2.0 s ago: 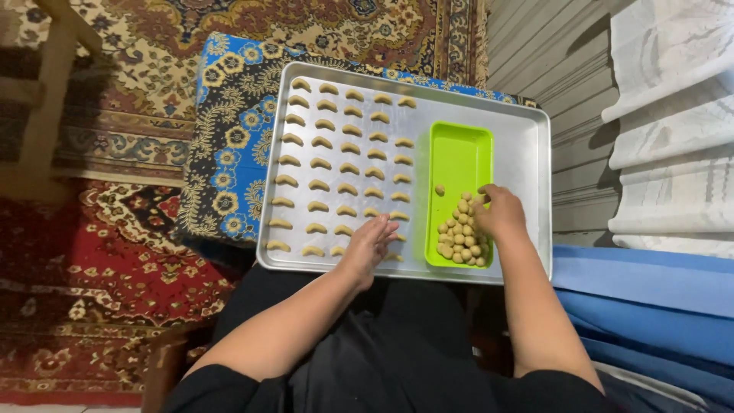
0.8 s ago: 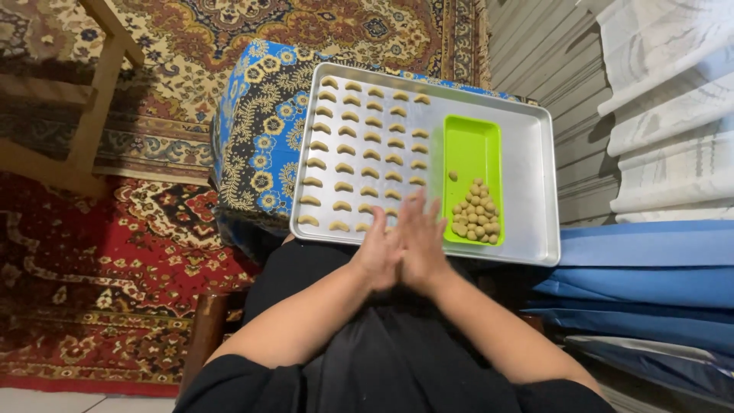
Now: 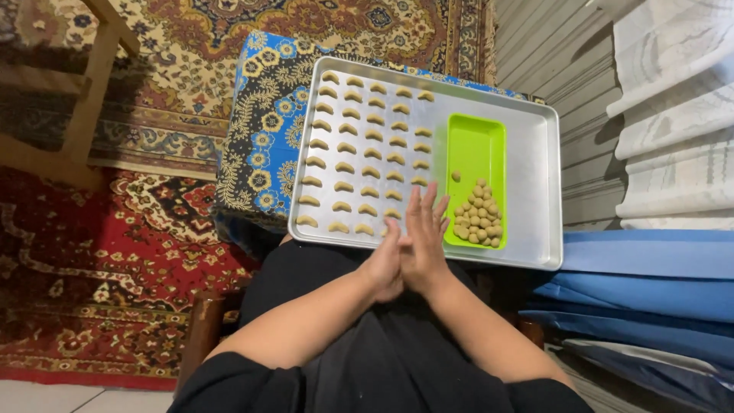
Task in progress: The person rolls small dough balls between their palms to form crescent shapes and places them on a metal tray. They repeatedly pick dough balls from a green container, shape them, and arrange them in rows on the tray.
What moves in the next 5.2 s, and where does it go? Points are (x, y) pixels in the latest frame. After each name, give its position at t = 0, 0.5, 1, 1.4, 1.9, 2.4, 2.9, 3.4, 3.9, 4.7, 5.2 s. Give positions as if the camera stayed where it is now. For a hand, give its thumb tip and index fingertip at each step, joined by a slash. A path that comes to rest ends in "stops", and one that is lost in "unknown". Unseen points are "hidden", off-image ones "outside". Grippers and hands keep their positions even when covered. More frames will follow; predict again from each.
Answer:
left hand: (379, 224)/(424, 212) (375, 256)/(395, 202) (375, 196)/(418, 194) (383, 196)/(426, 199) (387, 187)/(433, 205) (378, 191)/(434, 202) (381, 198)/(437, 205) (388, 205)/(447, 222) (392, 199)/(442, 210) (399, 202)/(446, 216) (385, 204)/(430, 193)
right hand: (394, 245)/(415, 196) (381, 249)/(403, 203) (387, 249)/(402, 201) (392, 231)/(415, 192) (384, 244)/(411, 193) (364, 288)/(387, 216) (399, 233)/(425, 193) (403, 222)/(428, 182) (389, 254)/(411, 201) (396, 237)/(406, 197) (410, 224)/(438, 177)

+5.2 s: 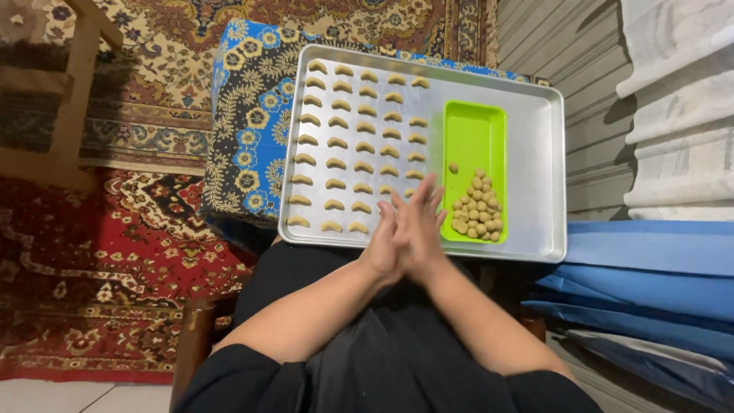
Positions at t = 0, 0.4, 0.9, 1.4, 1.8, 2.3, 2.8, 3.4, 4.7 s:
small piece of dough: hidden hidden (405, 221) (405, 199) (416, 144) (425, 99) stops
left hand: (376, 203)/(424, 189) (383, 196)/(421, 192) (366, 184)/(408, 196) (387, 175)/(397, 170) (404, 167)/(396, 164) (395, 159)/(394, 159) (398, 164)/(398, 162) (416, 186)/(413, 187) (374, 184)/(409, 181)
right hand: (402, 225)/(431, 173) (393, 215)/(435, 177) (415, 219)/(419, 180) (399, 212)/(402, 198) (406, 196)/(405, 191) (429, 110)/(432, 102) (427, 116)/(429, 103) (480, 181)/(479, 175) (385, 268)/(395, 201)

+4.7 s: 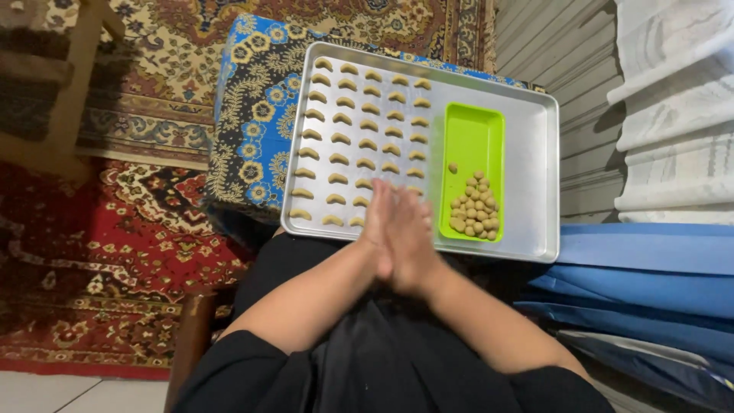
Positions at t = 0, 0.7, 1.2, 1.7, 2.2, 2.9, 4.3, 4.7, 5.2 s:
left hand: (378, 181)/(412, 179) (414, 205)/(445, 210) (382, 197)/(421, 203) (388, 210)/(434, 200) (376, 245)/(409, 201) (387, 200)/(438, 209) (386, 193)/(440, 199) (385, 197)/(429, 202) (386, 223)/(430, 206)
right hand: (388, 262)/(400, 196) (382, 269)/(406, 209) (387, 265)/(410, 210) (407, 226)/(431, 190) (382, 264)/(412, 204) (387, 235)/(421, 190) (404, 221)/(437, 184) (404, 217)/(438, 183) (390, 243)/(430, 183)

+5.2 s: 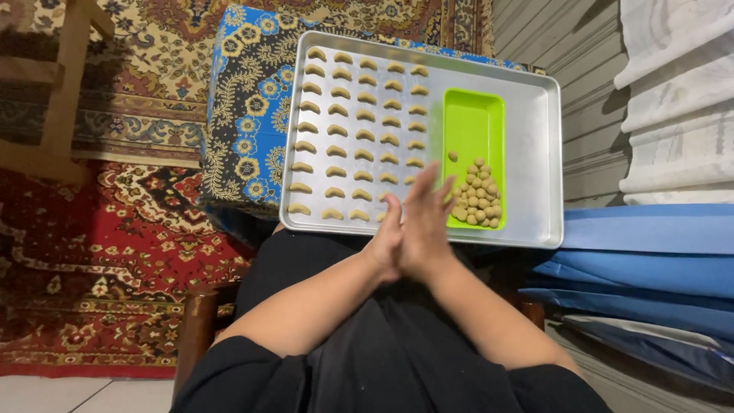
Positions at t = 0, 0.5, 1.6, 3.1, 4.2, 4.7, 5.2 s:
lime green plastic container: (474, 158) (474, 158) (474, 158) (474, 158) (477, 156) (497, 154) (497, 154)
small piece of dough: hidden hidden hidden (403, 219) (426, 176) (438, 206) (432, 221)
left hand: (384, 214)/(429, 195) (374, 245)/(408, 188) (377, 203)/(427, 180) (376, 187)/(398, 180) (409, 191)/(407, 187) (410, 190)/(406, 188) (411, 197)/(408, 195)
right hand: (390, 234)/(428, 171) (385, 244)/(415, 185) (388, 251)/(421, 185) (398, 230)/(401, 216) (422, 183)/(425, 178) (433, 217)/(436, 208) (430, 229)/(430, 220)

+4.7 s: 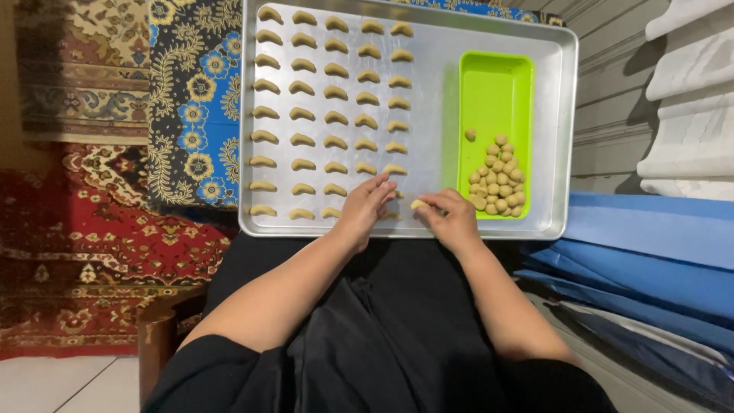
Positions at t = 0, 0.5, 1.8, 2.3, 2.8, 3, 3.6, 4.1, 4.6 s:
small piece of dough: (417, 204) (413, 217) (404, 215) stops
left hand: (387, 184)/(386, 176) (388, 193)/(387, 186) (340, 228)/(347, 236) (332, 206)/(331, 212) (314, 209)/(313, 213) (306, 216)/(305, 219) (241, 211)/(242, 216) (238, 207)/(242, 217) (292, 187)/(305, 185)
right hand: (417, 208)/(420, 198) (415, 219)/(415, 209) (398, 219)/(393, 230) (394, 219)/(394, 226) (399, 213)/(401, 214) (394, 215)/(398, 211) (332, 212)/(338, 210) (360, 210)/(362, 207) (404, 142)/(415, 135)

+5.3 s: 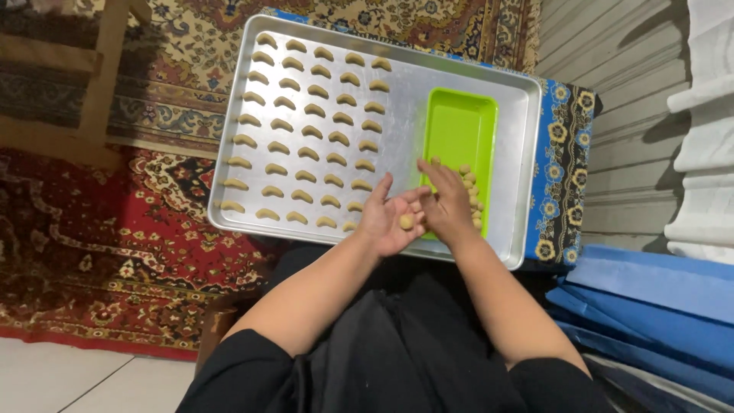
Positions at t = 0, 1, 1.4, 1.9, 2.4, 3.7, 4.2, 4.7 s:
left hand: (389, 176)/(426, 187) (352, 183)/(397, 184) (349, 183)/(390, 184) (357, 191)/(393, 191) (359, 183)/(398, 186) (342, 187)/(396, 193) (341, 182)/(394, 189) (346, 187)/(403, 194)
right hand: (413, 194)/(414, 172) (363, 213)/(383, 170) (364, 196)/(377, 162) (346, 229)/(360, 191) (366, 211)/(379, 177) (343, 232)/(367, 182) (350, 238)/(380, 187) (368, 207)/(399, 163)

